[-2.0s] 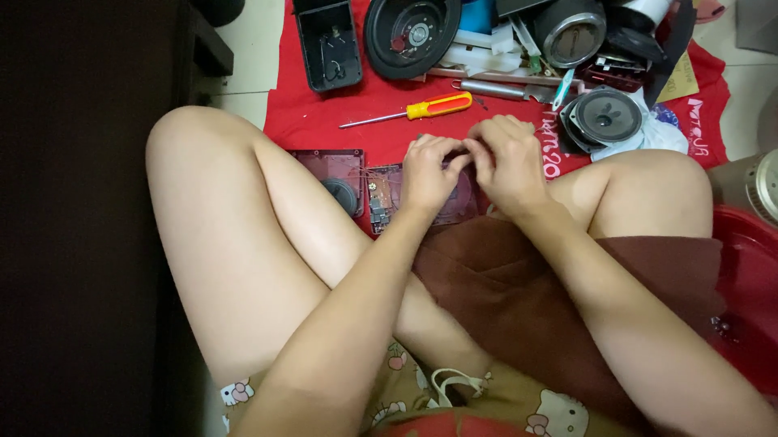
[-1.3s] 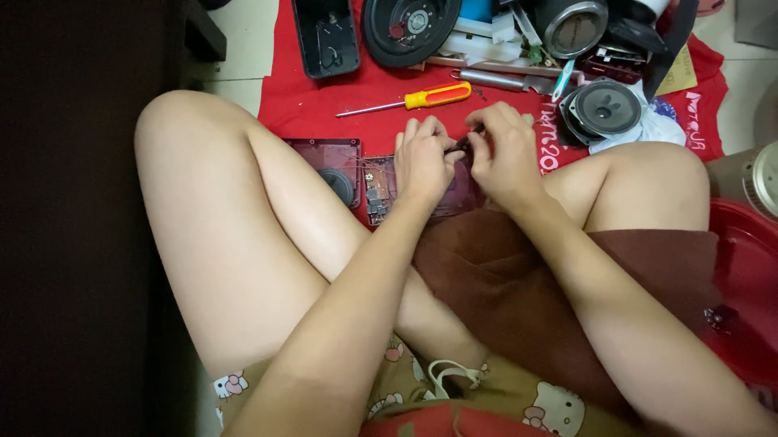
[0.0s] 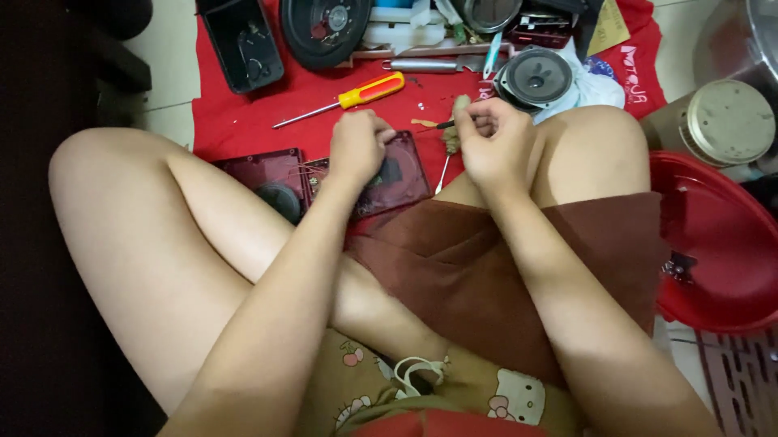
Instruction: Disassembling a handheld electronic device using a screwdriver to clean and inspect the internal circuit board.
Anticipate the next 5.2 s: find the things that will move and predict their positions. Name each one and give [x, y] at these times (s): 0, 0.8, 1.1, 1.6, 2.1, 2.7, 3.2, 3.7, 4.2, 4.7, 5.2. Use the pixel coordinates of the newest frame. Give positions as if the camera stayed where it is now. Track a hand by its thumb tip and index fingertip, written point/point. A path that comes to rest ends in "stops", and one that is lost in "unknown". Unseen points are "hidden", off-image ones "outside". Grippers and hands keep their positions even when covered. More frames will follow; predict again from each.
maroon casing half with circuit board: [368, 177] [350, 155] [367, 162] [382, 179] [382, 179] [375, 179] [368, 176] [373, 179] [378, 179] [377, 185] [374, 187]
small black precision screwdriver: [447, 124] [450, 126] [450, 127] [459, 125] [460, 122] [452, 130] [435, 171] [439, 169] [441, 171] stops
left hand: [391, 132]/[390, 137] [361, 104]/[360, 110] [364, 102]/[364, 99] [283, 38]/[284, 37] [329, 119]/[317, 103] [386, 210]/[366, 139] [393, 191]/[372, 164] [383, 199]/[362, 168] [371, 190]/[362, 164] [335, 182]/[324, 172] [329, 207]/[337, 201]
right hand: [460, 111]/[461, 112] [463, 113]/[464, 115] [461, 110]/[463, 115] [467, 113]/[468, 114] [463, 112]/[471, 109] [459, 117]/[466, 116] [448, 156]/[448, 157] [452, 151]/[453, 155] [452, 155]/[452, 156] [455, 155]/[454, 158] [467, 152]/[464, 160]

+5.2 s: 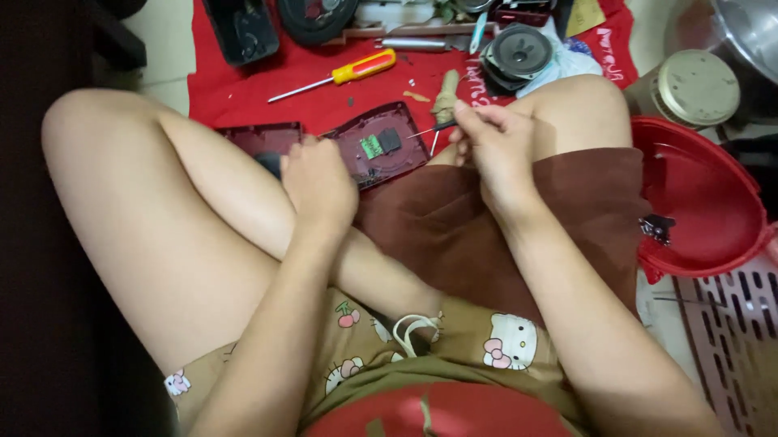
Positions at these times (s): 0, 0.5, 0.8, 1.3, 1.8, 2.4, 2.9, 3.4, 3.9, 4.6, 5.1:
maroon casing half with circuit board: [371, 149] [356, 154] [353, 152] [351, 151] [354, 154] [349, 157] [348, 156] [343, 159] stops
small black precision screwdriver: [440, 126] [413, 142] [378, 154] [366, 153] [363, 155] hidden hidden hidden hidden hidden hidden
left hand: [327, 167]/[335, 163] [363, 190]/[354, 171] [367, 189]/[360, 173] [369, 185]/[368, 183] [376, 190]/[376, 193] [372, 192]/[373, 194] [373, 194]/[372, 195] [368, 192]/[368, 194] [371, 194]/[373, 197] [368, 191]/[369, 192] [371, 192]/[376, 198]
right hand: [461, 107]/[458, 116] [401, 149]/[400, 139] [369, 162]/[363, 151] [360, 157]/[353, 151] [355, 161]/[349, 153] [349, 145]/[374, 149] [354, 154]/[349, 149] [343, 135]/[375, 147] [345, 150]/[348, 148] [344, 151]/[377, 161] [351, 160]/[369, 152]

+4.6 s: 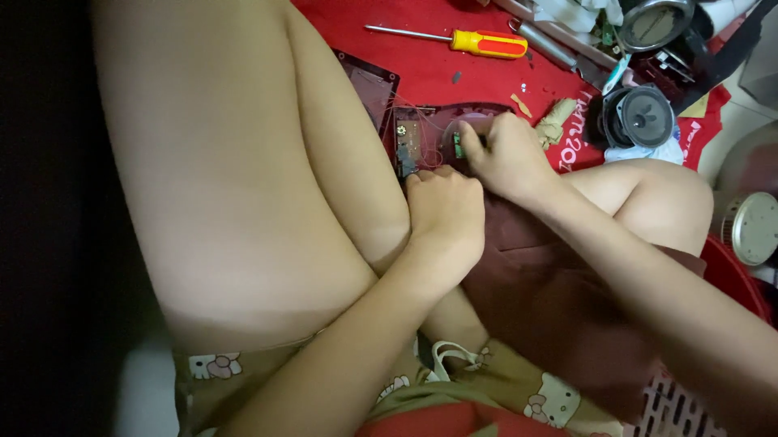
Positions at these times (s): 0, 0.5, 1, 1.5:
maroon casing half with circuit board: [455, 146] [450, 146] [453, 151] [500, 154]
left hand: [456, 193]/[452, 192] [457, 195]/[454, 200] [458, 199]/[449, 199] [479, 222]/[463, 223]
right hand: [454, 134]/[484, 165] [467, 155]/[490, 157] [484, 161]/[478, 148] [564, 186]/[556, 169]

